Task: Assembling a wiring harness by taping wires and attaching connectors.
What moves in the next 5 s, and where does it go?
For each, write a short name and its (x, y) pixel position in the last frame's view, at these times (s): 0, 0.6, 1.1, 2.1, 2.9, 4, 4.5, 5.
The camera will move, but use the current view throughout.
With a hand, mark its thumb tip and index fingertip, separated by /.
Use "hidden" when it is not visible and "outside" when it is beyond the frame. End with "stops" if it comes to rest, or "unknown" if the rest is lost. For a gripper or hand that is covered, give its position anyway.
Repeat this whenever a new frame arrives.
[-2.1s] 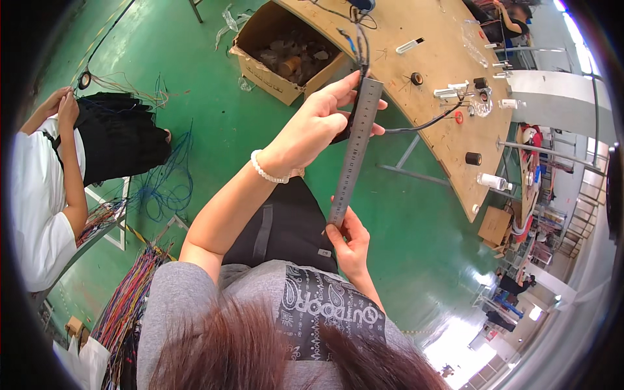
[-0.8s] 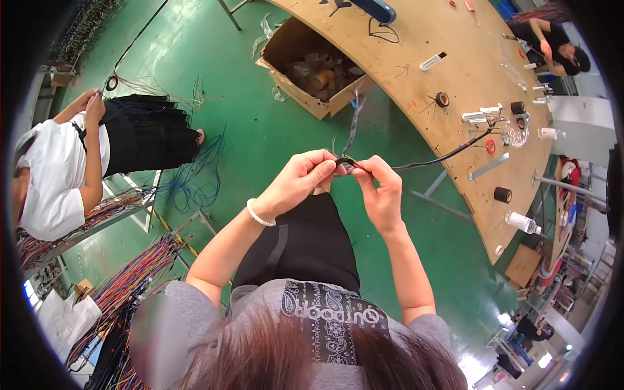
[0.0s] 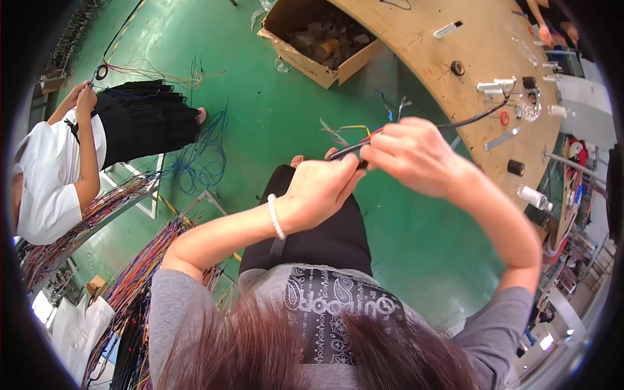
black-sleeved wiring harness: (353, 148) (370, 149) (370, 138) (356, 157) (367, 147) (364, 150) stops
narrow black tape roll: (457, 68) (457, 68) (444, 67) (346, 183) (327, 161) (320, 147) (315, 155) (333, 186)
left hand: (361, 172)/(347, 171) (305, 126)/(307, 146) (338, 145)/(342, 145) (333, 174)/(330, 168) (323, 159)/(320, 144) (335, 170)/(329, 172) (326, 172)/(330, 180) (330, 176)/(328, 174)
right hand: (379, 158)/(376, 149) (412, 124)/(418, 108) (445, 74)/(447, 81) (349, 198)/(355, 190) (343, 167)/(327, 148) (355, 165)/(353, 158) (336, 165)/(327, 142) (341, 190)/(338, 192)

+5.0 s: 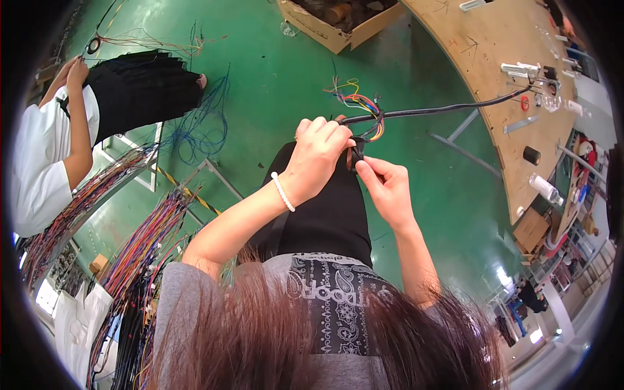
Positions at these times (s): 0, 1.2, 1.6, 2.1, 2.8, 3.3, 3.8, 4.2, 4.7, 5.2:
black-sleeved wiring harness: (385, 115) (445, 122) (402, 119) (403, 108) (416, 127) (408, 149) (405, 128) (399, 120) (435, 89) (450, 67)
narrow black tape roll: (355, 156) (370, 134) (364, 133) (366, 155) (366, 138) (367, 157) (393, 183) (412, 203) hidden hidden
left hand: (349, 144)/(346, 142) (361, 161)/(357, 154) (357, 146)/(352, 148) (351, 148)/(352, 140) (361, 151)/(350, 168) (360, 164)/(347, 187) (349, 174)/(350, 172) (339, 105)/(342, 124) (349, 93)/(342, 102) (330, 31)/(345, 38)
right hand: (360, 160)/(356, 163) (368, 140)/(368, 130) (376, 157)/(371, 143) (358, 163)/(361, 152) (371, 162)/(373, 128) (370, 167)/(355, 126) (369, 178)/(363, 171) (416, 149)/(403, 159) (364, 58)/(359, 71) (358, 20)/(349, 24)

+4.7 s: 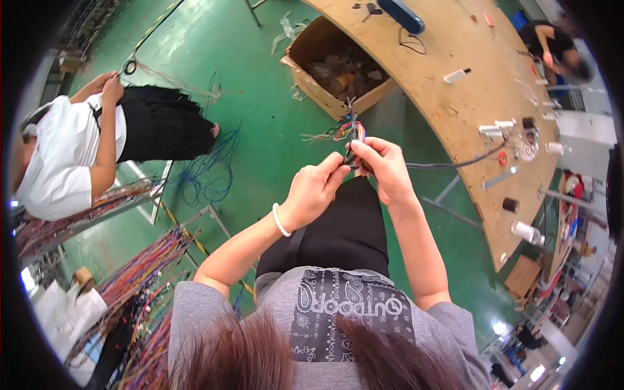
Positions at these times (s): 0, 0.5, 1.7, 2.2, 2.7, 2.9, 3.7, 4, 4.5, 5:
black-sleeved wiring harness: (409, 165) (425, 145) (412, 142) (439, 118) (244, 346) outside hidden hidden hidden hidden
left hand: (345, 169)/(339, 174) (335, 117)/(345, 124) (290, 106)/(304, 116) (457, 156)/(448, 135) unknown
right hand: (358, 142)/(353, 152) (356, 108)/(350, 110) (513, 132)/(506, 129) (485, 127)/(472, 110) (317, 195)/(314, 191) (179, 274)/(182, 263) unknown

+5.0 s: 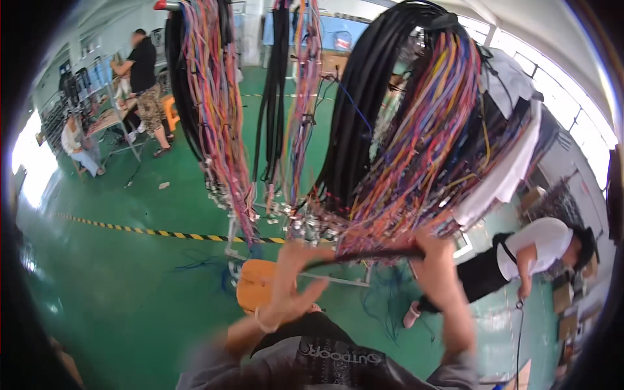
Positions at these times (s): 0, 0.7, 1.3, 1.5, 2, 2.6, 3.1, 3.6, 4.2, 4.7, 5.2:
black-sleeved wiring harness: (366, 255) outside outside outside outside outside outside outside outside hidden hidden
left hand: (330, 286)/(336, 268) outside unknown
right hand: (411, 257)/(403, 241) outside unknown

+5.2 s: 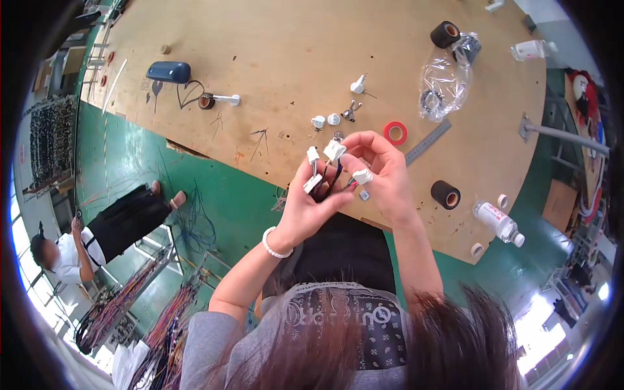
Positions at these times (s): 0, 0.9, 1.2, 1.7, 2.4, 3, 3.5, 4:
black-sleeved wiring harness: (322, 190) (329, 163) (327, 162) (333, 161) (328, 177) (321, 182) (324, 165) (320, 175)
left hand: (345, 184)/(334, 177) (327, 139)/(317, 143) (314, 134)/(303, 131) (365, 72)/(362, 74) (360, 71)/(355, 73) (321, 143)/(331, 143) (325, 163)/(338, 168) (314, 161)/(329, 171)
right hand: (345, 157)/(342, 136) (364, 80)/(368, 70) (367, 82)/(372, 71) (362, 86)/(366, 76) (364, 87)/(371, 90) (368, 161)/(368, 156) (338, 195)/(343, 180) (364, 118)/(357, 114)

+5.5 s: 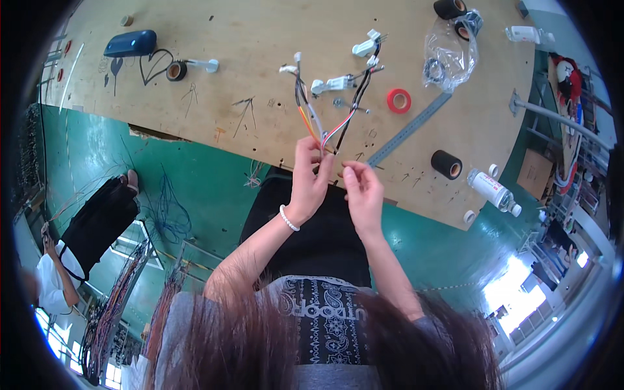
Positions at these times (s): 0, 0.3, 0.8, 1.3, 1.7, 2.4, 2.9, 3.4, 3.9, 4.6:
black-sleeved wiring harness: (325, 151) (324, 157) (314, 161) (313, 166) (320, 145) (343, 124) (326, 128) (324, 129) (341, 131) (342, 135)
left hand: (329, 153)/(323, 142) (329, 162)/(325, 154) (321, 164)/(315, 164) (324, 102)/(317, 93) (322, 146)/(321, 143) (355, 119)/(347, 111) (328, 122)/(329, 117) (327, 118)/(329, 115) (356, 126)/(350, 126) (351, 127)/(343, 132)
right hand: (348, 166)/(348, 161) (327, 157)/(334, 146) (319, 150)/(315, 154) (324, 155)/(318, 154) (343, 117)/(341, 104) (368, 104)/(382, 91) (363, 86)/(360, 74) (355, 91)/(346, 76) (369, 100)/(365, 81) (370, 90)/(356, 70)

